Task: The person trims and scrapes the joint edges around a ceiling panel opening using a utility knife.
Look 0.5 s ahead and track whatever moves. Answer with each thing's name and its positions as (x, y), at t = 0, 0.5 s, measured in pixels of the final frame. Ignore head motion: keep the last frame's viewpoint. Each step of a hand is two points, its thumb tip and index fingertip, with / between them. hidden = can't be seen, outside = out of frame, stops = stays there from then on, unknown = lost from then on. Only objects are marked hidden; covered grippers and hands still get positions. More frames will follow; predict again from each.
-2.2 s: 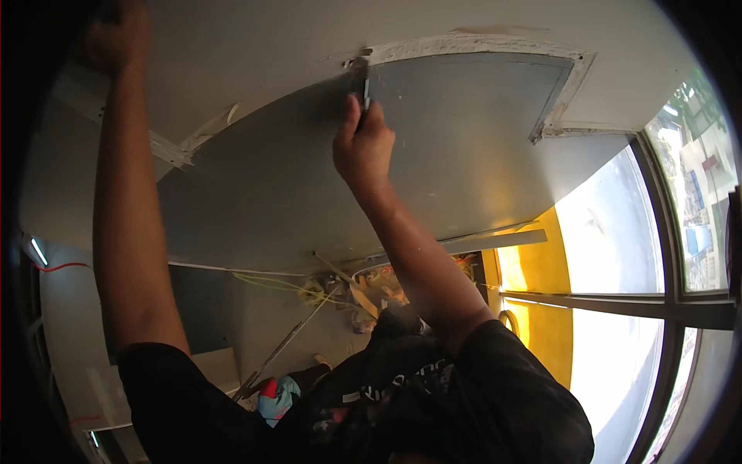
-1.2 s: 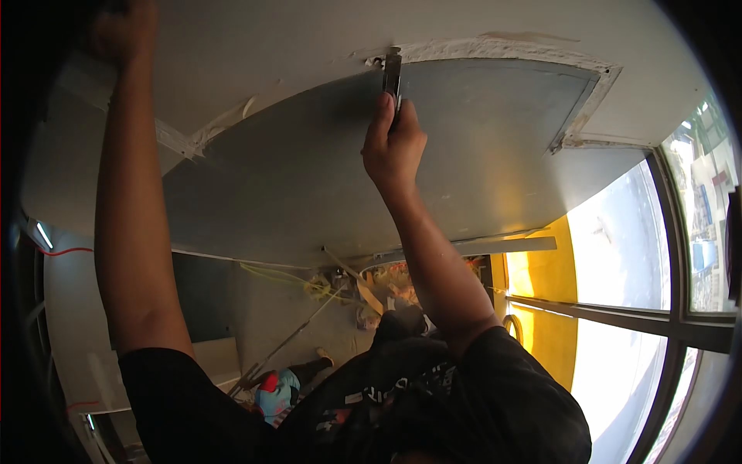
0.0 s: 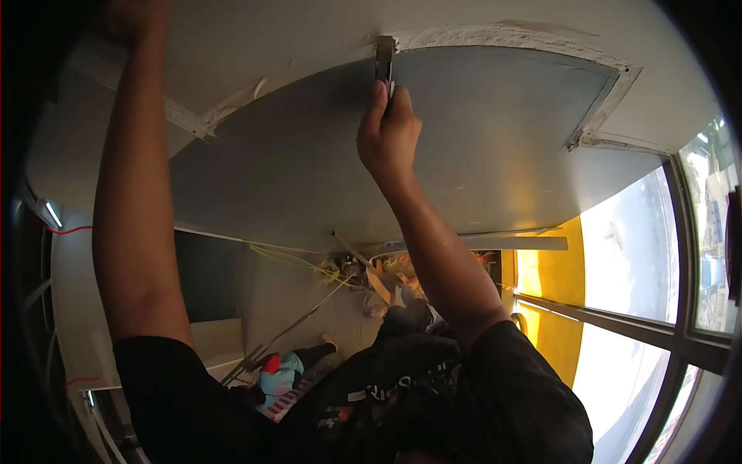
metal utility knife with black grip: (385, 74) (357, 88)
right hand: (375, 85)/(379, 108) (343, 95)/(352, 115)

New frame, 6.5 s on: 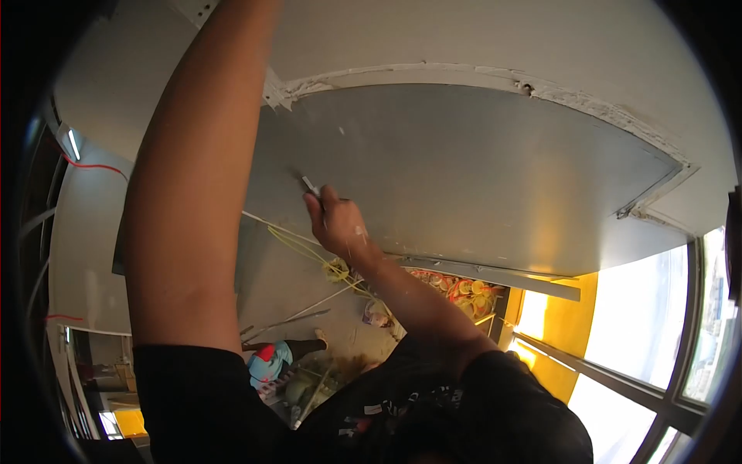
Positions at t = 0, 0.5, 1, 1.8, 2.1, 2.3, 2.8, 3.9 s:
metal utility knife with black grip: hidden hidden hidden (514, 121) (351, 169) (425, 158) (536, 156) (530, 129)

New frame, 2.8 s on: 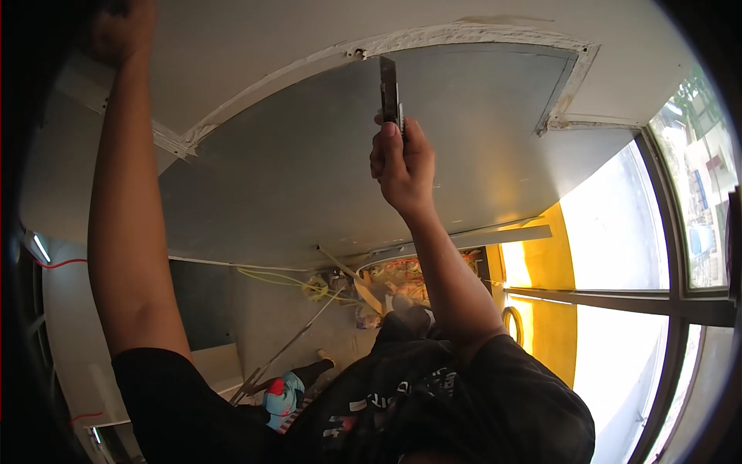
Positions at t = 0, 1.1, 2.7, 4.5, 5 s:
metal utility knife with black grip: (392, 107) (386, 86) (365, 85) (169, 130) (188, 133)
right hand: (389, 122)/(380, 130) (382, 99)/(391, 114) (357, 101)/(370, 113) (173, 116)/(175, 114) unknown

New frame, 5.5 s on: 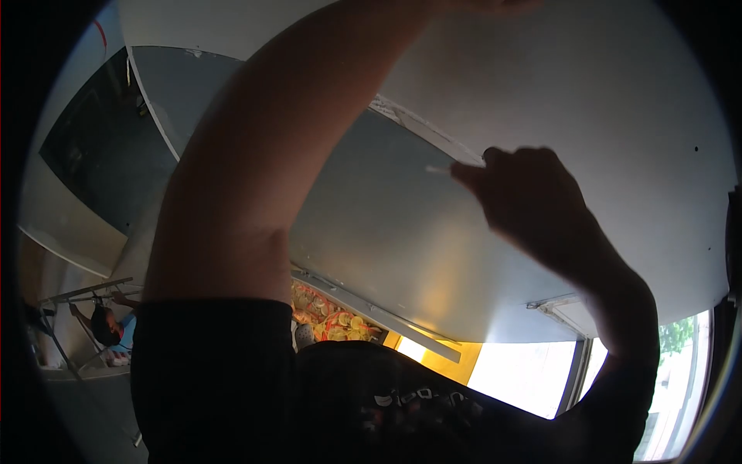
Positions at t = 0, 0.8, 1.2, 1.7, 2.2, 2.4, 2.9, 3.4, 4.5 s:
metal utility knife with black grip: (448, 172) (450, 297) (412, 337) (378, 302) (356, 279) (402, 153) (425, 100) (420, 100) (416, 85)
left hand: outside outside (581, 63)/(574, 42) (394, 407)/(402, 376) (358, 446)/(375, 417) outside unknown
right hand: (484, 195)/(466, 179) (474, 299)/(463, 290) (441, 343)/(428, 337) (336, 367)/(320, 346) (371, 293)/(360, 277) (431, 170)/(415, 155) (448, 97)/(426, 80) (432, 97)/(418, 80) (449, 87)/(431, 62)

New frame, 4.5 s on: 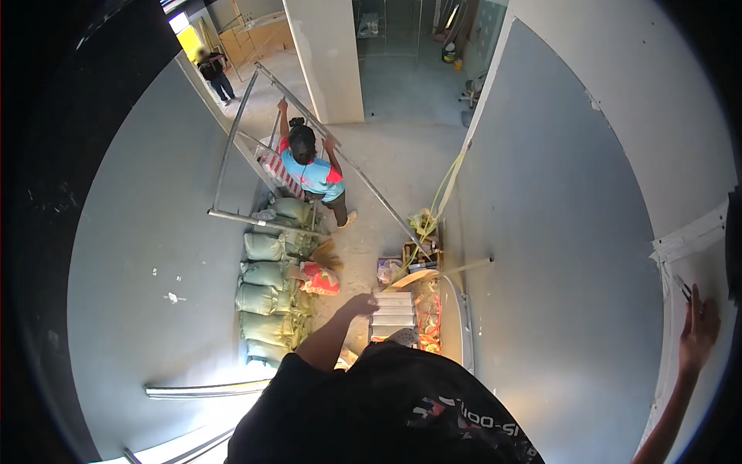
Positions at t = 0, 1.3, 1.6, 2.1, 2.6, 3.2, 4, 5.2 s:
metal utility knife with black grip: (686, 292) (697, 302) (688, 312) (689, 307) (685, 304) (689, 305) (682, 315) (678, 334)
left hand: (378, 307)/(375, 308) (373, 333)/(371, 330) (370, 330)/(369, 329) (375, 331)/(375, 330) (391, 328)/(390, 328) (358, 339)/(358, 339) (386, 322)/(385, 321) (381, 334)/(381, 333)
right hand: (694, 309)/(700, 289) (697, 311)/(704, 299) (689, 321)/(695, 309) (690, 318)/(695, 307) (690, 317)/(693, 310) (693, 320)/(696, 309) (686, 324)/(688, 316) (693, 338)/(689, 322)

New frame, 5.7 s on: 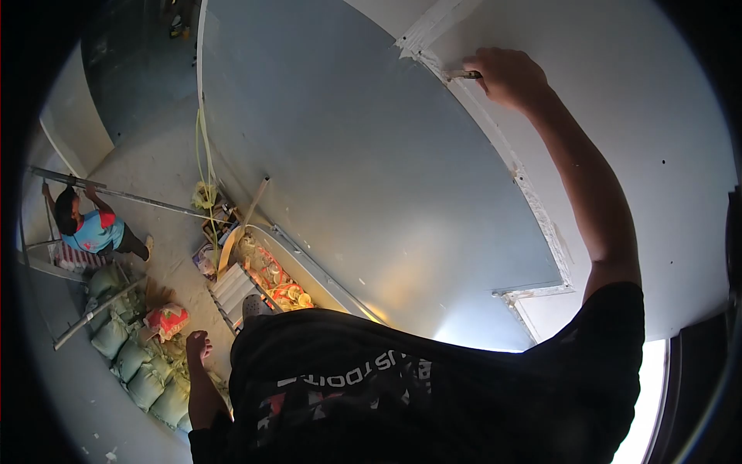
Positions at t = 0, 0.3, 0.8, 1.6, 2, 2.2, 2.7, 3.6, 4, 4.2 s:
metal utility knife with black grip: (468, 75) (480, 98) (476, 72) (474, 68) (476, 75) (484, 97) (479, 75) (493, 100) (476, 73) (473, 75)
left hand: (206, 331)/(206, 332) (211, 319)/(212, 319) (198, 325)/(199, 325) (199, 324)/(199, 324) (204, 294)/(205, 295) (208, 280)/(209, 280) (193, 311)/(194, 311) (200, 300)/(200, 301) (193, 318)/(194, 318) (197, 309)/(198, 309)
right hand: (482, 78)/(474, 68) (496, 89)/(486, 84) (487, 74)/(479, 63) (490, 73)/(482, 61) (490, 76)/(483, 68) (495, 90)/(486, 82) (488, 79)/(489, 66) (503, 88)/(497, 79) (491, 75)/(489, 62) (490, 78)/(486, 67)

